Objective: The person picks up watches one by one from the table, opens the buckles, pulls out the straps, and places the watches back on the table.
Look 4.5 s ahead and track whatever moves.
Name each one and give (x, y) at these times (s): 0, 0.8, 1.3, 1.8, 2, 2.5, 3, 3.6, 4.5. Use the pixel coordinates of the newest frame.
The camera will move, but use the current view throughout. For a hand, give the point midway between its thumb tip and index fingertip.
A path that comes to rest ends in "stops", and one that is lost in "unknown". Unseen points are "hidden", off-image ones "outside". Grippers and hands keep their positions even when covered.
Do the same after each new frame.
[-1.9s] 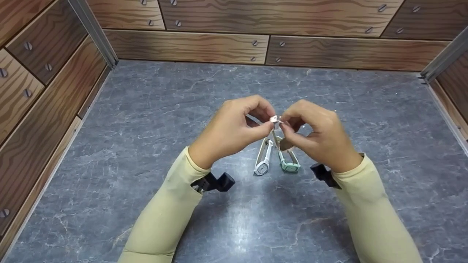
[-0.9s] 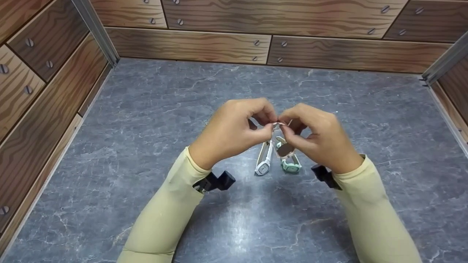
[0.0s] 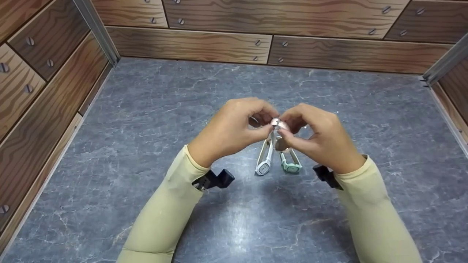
pale pink wristwatch: (280, 137) (280, 141) (275, 137) (273, 141) (270, 143) (274, 139) (275, 134) (276, 139) (276, 137)
left hand: (281, 128) (285, 127) (285, 130) (286, 135) (283, 137) (285, 133) (283, 134) (286, 135) (277, 142)

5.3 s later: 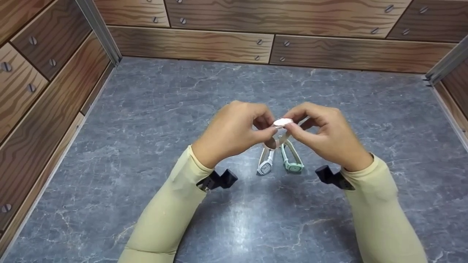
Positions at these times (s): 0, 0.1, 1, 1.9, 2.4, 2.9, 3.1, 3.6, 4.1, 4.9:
pale pink wristwatch: (276, 138) (275, 137) (270, 141) (269, 150) (267, 151) (268, 157) (269, 160) (270, 163) (272, 147) (280, 143)
left hand: (280, 133) (279, 130) (275, 137) (275, 147) (275, 146) (284, 148) (284, 148) (279, 149) (286, 138) (287, 147)
right hand: (288, 129) (288, 127) (284, 132) (287, 140) (284, 143) (287, 142) (289, 143) (291, 144) (287, 136) (291, 145)

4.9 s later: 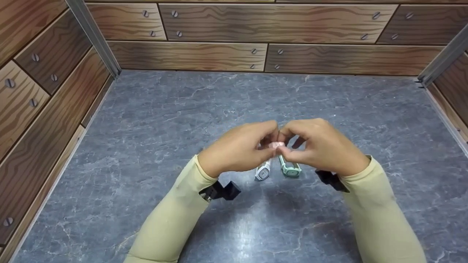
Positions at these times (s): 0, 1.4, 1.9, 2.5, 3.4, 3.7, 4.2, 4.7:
pale pink wristwatch: (276, 148) (287, 148) (282, 152) (275, 162) (275, 159) (269, 158) (274, 155) (276, 154)
left hand: (282, 152) (295, 148) (292, 149) (286, 156) (286, 149) (282, 152) (285, 147) (288, 143)
right hand: (286, 150) (297, 145) (294, 145) (291, 153) (286, 144) (282, 148) (285, 142) (289, 136)

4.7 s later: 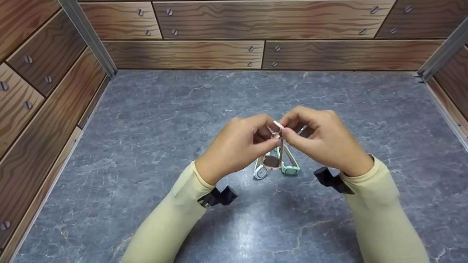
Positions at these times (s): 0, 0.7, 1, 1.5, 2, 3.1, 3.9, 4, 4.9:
pale pink wristwatch: (273, 153) (272, 156) (270, 153) (269, 146) (276, 141) (277, 142) (269, 149) (270, 151) (274, 145)
left hand: (286, 142) (286, 143) (284, 140) (279, 131) (280, 128) (284, 133) (281, 141) (281, 142) (279, 136)
right hand: (287, 134) (286, 133) (282, 129) (281, 129) (287, 124) (286, 119) (279, 136) (280, 136) (279, 131)

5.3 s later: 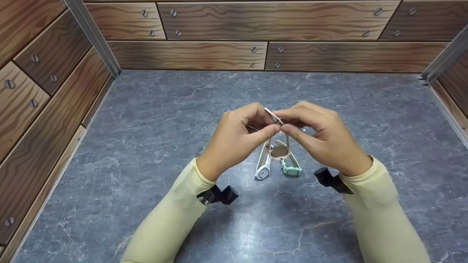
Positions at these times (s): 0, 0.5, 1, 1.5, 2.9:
pale pink wristwatch: (279, 145) (274, 143) (274, 142) (269, 134) (241, 167)
left hand: (281, 131) (281, 133) (279, 131) (270, 113) (240, 151)
right hand: (283, 127) (280, 133) (279, 132) (281, 129) (252, 149)

